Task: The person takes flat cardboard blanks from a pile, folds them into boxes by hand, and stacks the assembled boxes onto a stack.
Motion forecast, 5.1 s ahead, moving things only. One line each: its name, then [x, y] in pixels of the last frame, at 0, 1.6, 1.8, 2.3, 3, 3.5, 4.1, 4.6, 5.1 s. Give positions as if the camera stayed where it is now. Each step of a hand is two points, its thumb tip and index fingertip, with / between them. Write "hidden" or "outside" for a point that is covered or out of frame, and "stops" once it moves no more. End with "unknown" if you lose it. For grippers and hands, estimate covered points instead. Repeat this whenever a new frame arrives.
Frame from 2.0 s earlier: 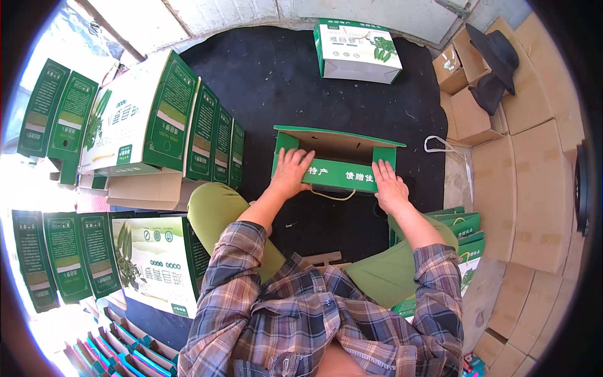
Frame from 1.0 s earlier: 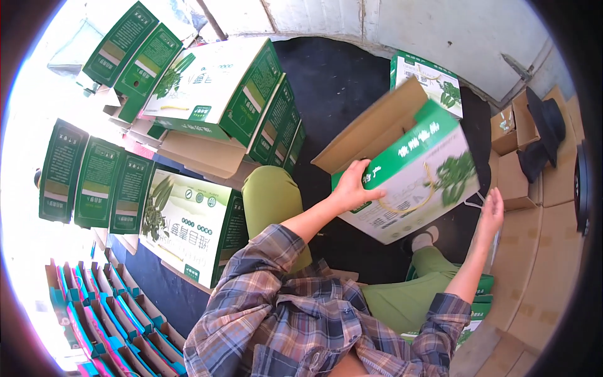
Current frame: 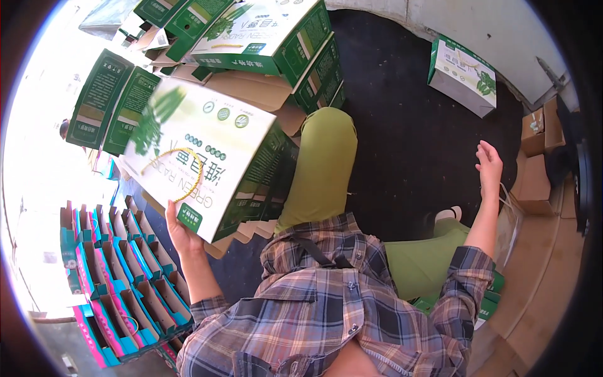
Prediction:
green and white cardboard gift box with yellow handles: [205, 158] [205, 152] [198, 152] [215, 150] stops
green and white cardboard gift box with yellow handles: [484, 311] [484, 311] [484, 311] [484, 311] [484, 311] [442, 320] [440, 322] [458, 361] [519, 316]
left hand: [169, 202]/[180, 186] [194, 206]/[199, 200] [232, 177]/[238, 174] [284, 183]/[288, 182] [252, 218]/[255, 216] [362, 211]/[371, 206] [352, 205]/[361, 200] [358, 206]/[368, 199] [376, 179]/[385, 173]
right hand: [481, 148]/[481, 141] [251, 131]/[245, 101] [242, 133]/[235, 100] [255, 131]/[254, 93] [500, 237]/[505, 228] [408, 303]/[407, 301] [402, 332]/[402, 326] outside [508, 361]/[508, 362]

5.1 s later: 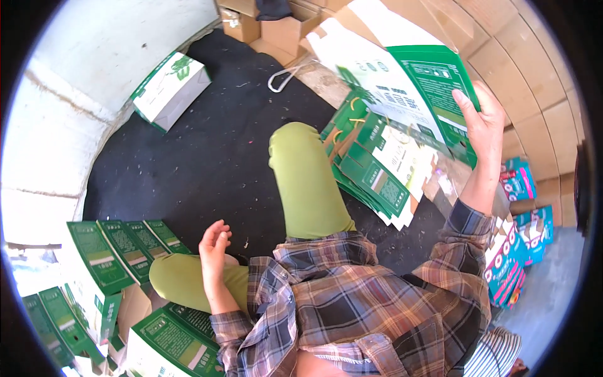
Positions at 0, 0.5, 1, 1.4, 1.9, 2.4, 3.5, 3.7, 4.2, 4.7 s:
green and white cardboard gift box with yellow handles: [400, 80] [163, 133] [164, 169] [178, 168] [201, 166] [191, 170] [182, 175] [187, 175] [185, 179] [180, 183]
left hand: [225, 233]/[222, 221] [119, 232]/[122, 215] [129, 229]/[130, 218] [149, 224]/[141, 214] [177, 216]/[169, 207] [169, 217]/[160, 210] [162, 198]/[137, 181] [175, 205]/[164, 194] [195, 213]/[174, 194] [141, 229]/[135, 213]
right hand: [456, 92]/[457, 91] [290, 49]/[276, 24] [249, 51]/[248, 34] [269, 50]/[266, 46] [257, 64]/[267, 58] [266, 83]/[256, 56] [276, 103]/[255, 88] [276, 101]/[255, 84] [252, 127]/[244, 116] [253, 130]/[246, 121]

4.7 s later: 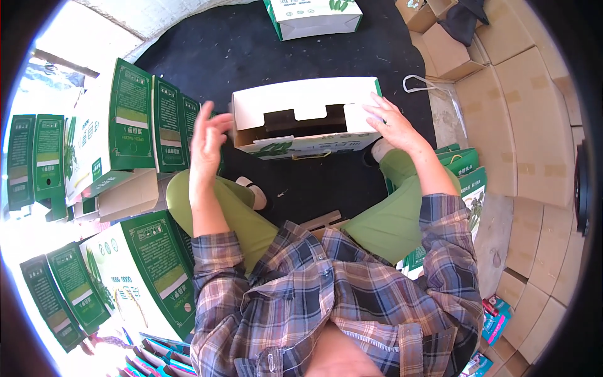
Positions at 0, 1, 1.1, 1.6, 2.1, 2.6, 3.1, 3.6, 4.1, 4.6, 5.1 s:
green and white cardboard gift box with yellow handles: [304, 118] [307, 116] [307, 117] [310, 124] [310, 138] [307, 105] [307, 126] stops
left hand: [216, 123]/[212, 104] [283, 143]/[278, 121] [283, 144]/[277, 122] [254, 120]/[238, 105] [225, 110]/[244, 111] [228, 119]/[237, 120] [243, 128]/[245, 125] [263, 135]/[256, 121] [257, 136]/[251, 118] [277, 157]/[276, 124] [275, 156]/[278, 125]
right hand: [367, 120]/[364, 107] [358, 137]/[353, 114] [357, 138]/[352, 116] [386, 97]/[387, 90] [383, 102]/[374, 113] [383, 104]/[379, 102] [374, 124]/[371, 110] [377, 111]/[371, 106] [366, 117]/[368, 105] [363, 147]/[356, 116] [364, 147]/[356, 117]

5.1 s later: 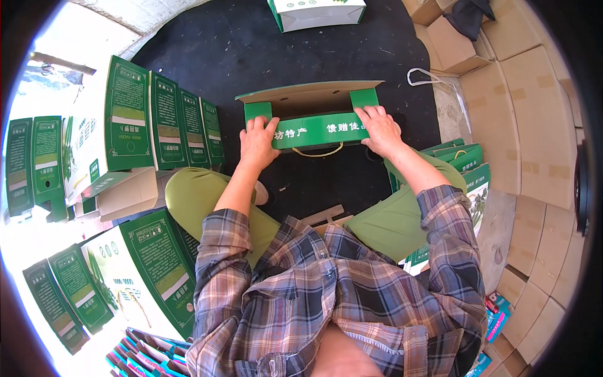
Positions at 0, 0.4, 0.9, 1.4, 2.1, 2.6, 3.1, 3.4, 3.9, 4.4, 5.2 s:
green and white cardboard gift box with yellow handles: [311, 118] [316, 117] [322, 118] [304, 80] [94, 279] [118, 311] [115, 300] stops
left hand: [275, 150]/[277, 119] [289, 149]/[287, 114] [301, 153]/[293, 125] [291, 128]/[265, 112] [120, 376]/[107, 349] [137, 372]/[124, 352] [133, 368]/[122, 347] [135, 369]/[129, 350] [237, 280]/[221, 265] [221, 278]/[212, 270] [373, 313]/[406, 210]
right hand: [367, 141]/[358, 110] [368, 142]/[357, 109] [374, 132]/[364, 103] [410, 80]/[409, 65] [379, 82]/[371, 68] [365, 98]/[356, 85] [387, 70]/[386, 51] [437, 55]/[439, 46] [414, 57]/[412, 47] [421, 60]/[416, 51] [451, 211]/[452, 206]

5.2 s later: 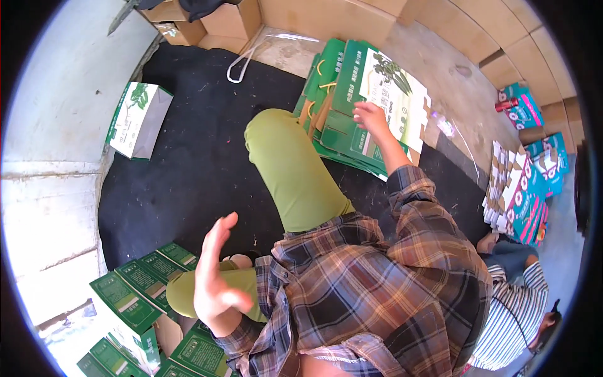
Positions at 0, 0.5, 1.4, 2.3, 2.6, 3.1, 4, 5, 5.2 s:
green and white cardboard gift box with yellow handles: [382, 106] [382, 106] [379, 110] [406, 96] [424, 78] [333, 40] [130, 184] [143, 190] [140, 191]
left hand: [251, 311]/[214, 220] [224, 247]/[223, 238] [227, 250]/[223, 244] [231, 247]/[226, 240] [223, 241]/[219, 234] [191, 242]/[189, 235] [123, 281]/[118, 268] [133, 264]/[130, 255] [134, 263]/[128, 252]
right hand: [356, 109]/[354, 105] [367, 164]/[366, 164] [385, 169]/[384, 170] [442, 123]/[444, 121] [473, 102]/[472, 97] [445, 53]/[445, 37] [151, 63]/[148, 43] [178, 81]/[197, 36] [174, 86]/[182, 48]

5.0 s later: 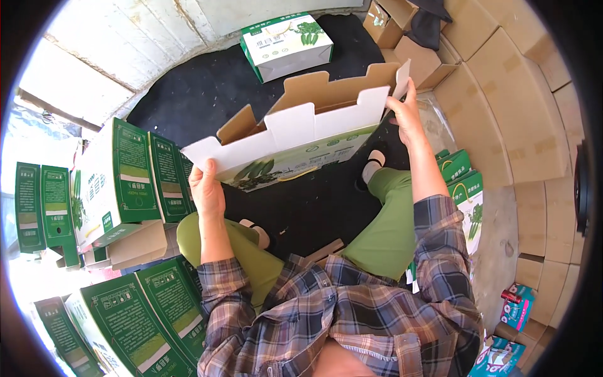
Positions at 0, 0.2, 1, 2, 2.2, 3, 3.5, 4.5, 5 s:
green and white cardboard gift box with yellow handles: [300, 130] [297, 129] [297, 137] [299, 146] [297, 141] [295, 148] [304, 156] [311, 201] [303, 153]
left hand: [207, 161]/[209, 151] [212, 162]/[213, 148] [228, 158]/[220, 143] [254, 164]/[247, 132] [256, 166]/[245, 133] [250, 169]/[250, 159] [260, 165]/[240, 139] [250, 176]/[254, 188] [232, 166]/[241, 167]
right hand: [384, 98]/[410, 82] [382, 98]/[398, 78] [371, 103]/[365, 89] [353, 117]/[353, 92] [345, 134]/[340, 114] [346, 131]/[338, 95] [341, 137]/[338, 116] [358, 146]/[356, 162] [369, 123]/[365, 128]

